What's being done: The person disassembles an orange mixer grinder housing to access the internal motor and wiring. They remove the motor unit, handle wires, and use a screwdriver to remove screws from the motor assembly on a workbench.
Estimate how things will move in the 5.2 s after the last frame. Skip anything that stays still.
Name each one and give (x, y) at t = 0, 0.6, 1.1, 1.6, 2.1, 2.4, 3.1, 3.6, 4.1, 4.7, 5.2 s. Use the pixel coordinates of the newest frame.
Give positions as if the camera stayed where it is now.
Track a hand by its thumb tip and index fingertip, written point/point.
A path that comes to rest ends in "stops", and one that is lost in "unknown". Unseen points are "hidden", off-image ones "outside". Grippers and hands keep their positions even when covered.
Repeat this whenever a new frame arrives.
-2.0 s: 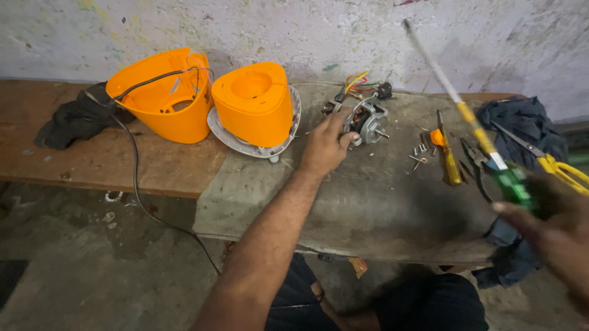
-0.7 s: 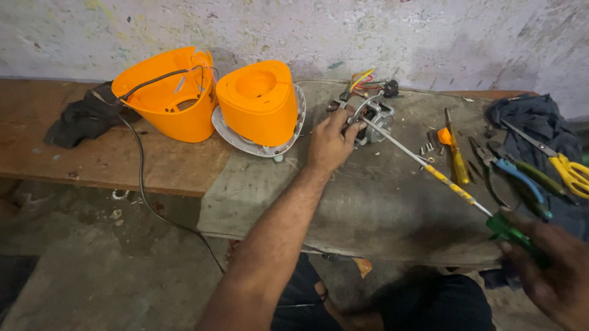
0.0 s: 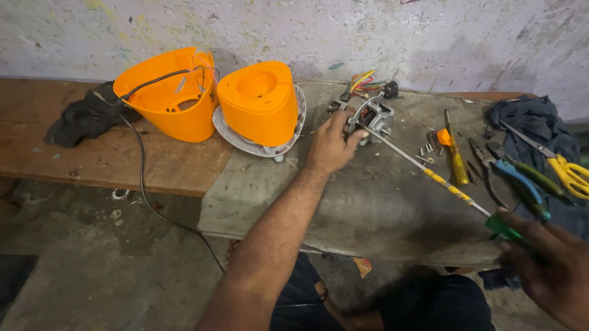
long green-handled screwdriver: (457, 193) (458, 188) (461, 182) (462, 181) (462, 184) (462, 185) (460, 188) (453, 191) (463, 188) stops
left hand: (366, 131)/(353, 112) (365, 131)/(354, 113) (360, 127)/(352, 114) (357, 127)/(350, 115) (356, 129)/(352, 113) (356, 129)/(352, 113) (354, 118)/(354, 107) (372, 100)/(380, 89) (383, 98)/(379, 98) (383, 98)/(375, 105) (384, 97)/(374, 104)
right hand: (506, 248)/(502, 218) (510, 236)/(507, 222) (521, 213)/(517, 214) (512, 214)/(528, 225) (510, 225)/(530, 226) (509, 228)/(533, 227) (507, 219)/(515, 232) (507, 225)/(512, 242) (520, 220)/(528, 236) (514, 209)/(520, 238) (504, 214)/(517, 237)

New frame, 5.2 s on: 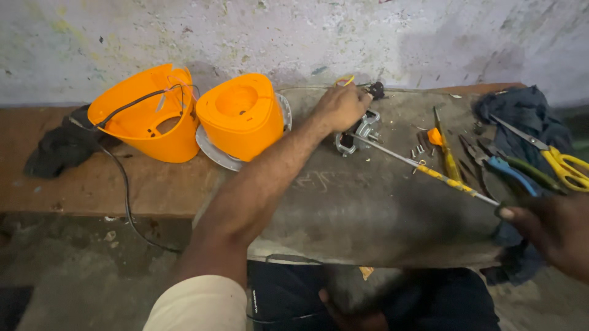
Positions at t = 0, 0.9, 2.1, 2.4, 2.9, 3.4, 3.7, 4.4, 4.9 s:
long green-handled screwdriver: (456, 185) (467, 173) (455, 182) (457, 181) (449, 189) (460, 181) (452, 186) (452, 176) (453, 182)
left hand: (370, 96)/(360, 103) (368, 95)/(362, 99) (342, 138)/(337, 123) (345, 137)/(339, 122) stops
right hand: (502, 210)/(517, 231) (510, 215)/(522, 212) (515, 208)/(510, 204) (513, 221)/(509, 193) (508, 228)/(508, 230) (512, 217)/(520, 195) (512, 220)/(515, 212) (518, 206)/(524, 188) (515, 217)/(518, 216)

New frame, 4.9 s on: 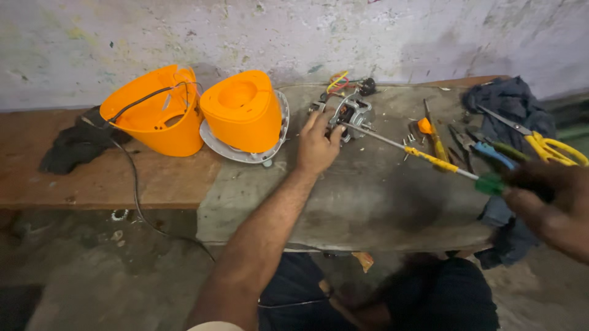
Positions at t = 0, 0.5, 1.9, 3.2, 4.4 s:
long green-handled screwdriver: (442, 165) (444, 165) (442, 161) (511, 109) (459, 108)
right hand: (500, 193)/(503, 193) (516, 199)/(512, 191) (536, 204)/(531, 213) (554, 182)/(549, 180) (365, 106)/(366, 95)

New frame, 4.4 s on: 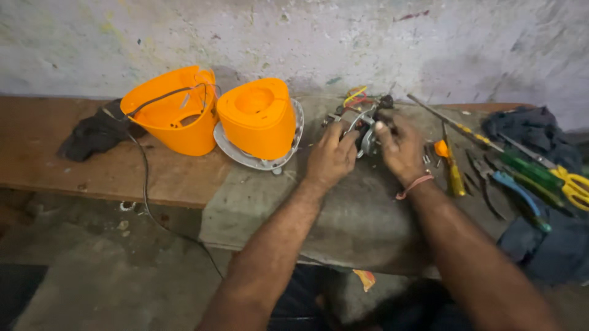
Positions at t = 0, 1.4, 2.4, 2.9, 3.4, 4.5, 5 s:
small yellow-handled screwdriver: (453, 165) (408, 162) (411, 162) stops
left hand: (352, 144)/(354, 132) (358, 143)/(344, 124) (359, 145)/(347, 124) (356, 146)/(347, 124) (352, 144)/(346, 125) (349, 143)/(353, 129) (348, 142)/(352, 128)
right hand: (378, 126)/(380, 116) (419, 180)/(418, 167) (433, 162)/(449, 152) (442, 163)/(450, 150) (434, 169)/(437, 164) (439, 174)/(446, 160) (432, 181)/(434, 177)

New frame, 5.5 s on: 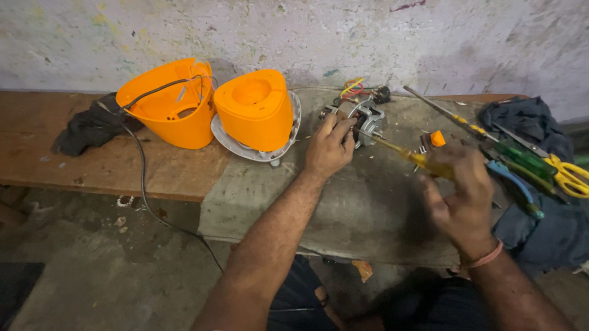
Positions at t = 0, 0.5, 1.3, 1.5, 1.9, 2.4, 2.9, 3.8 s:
small yellow-handled screwdriver: (416, 159) (415, 157) (462, 145) (462, 130) (426, 130) (421, 132) stops
right hand: (429, 181)/(440, 168) (434, 169)/(444, 162) (474, 165)/(478, 166) (463, 144)/(475, 148) (424, 142)/(434, 137) (415, 146)/(425, 141) stops

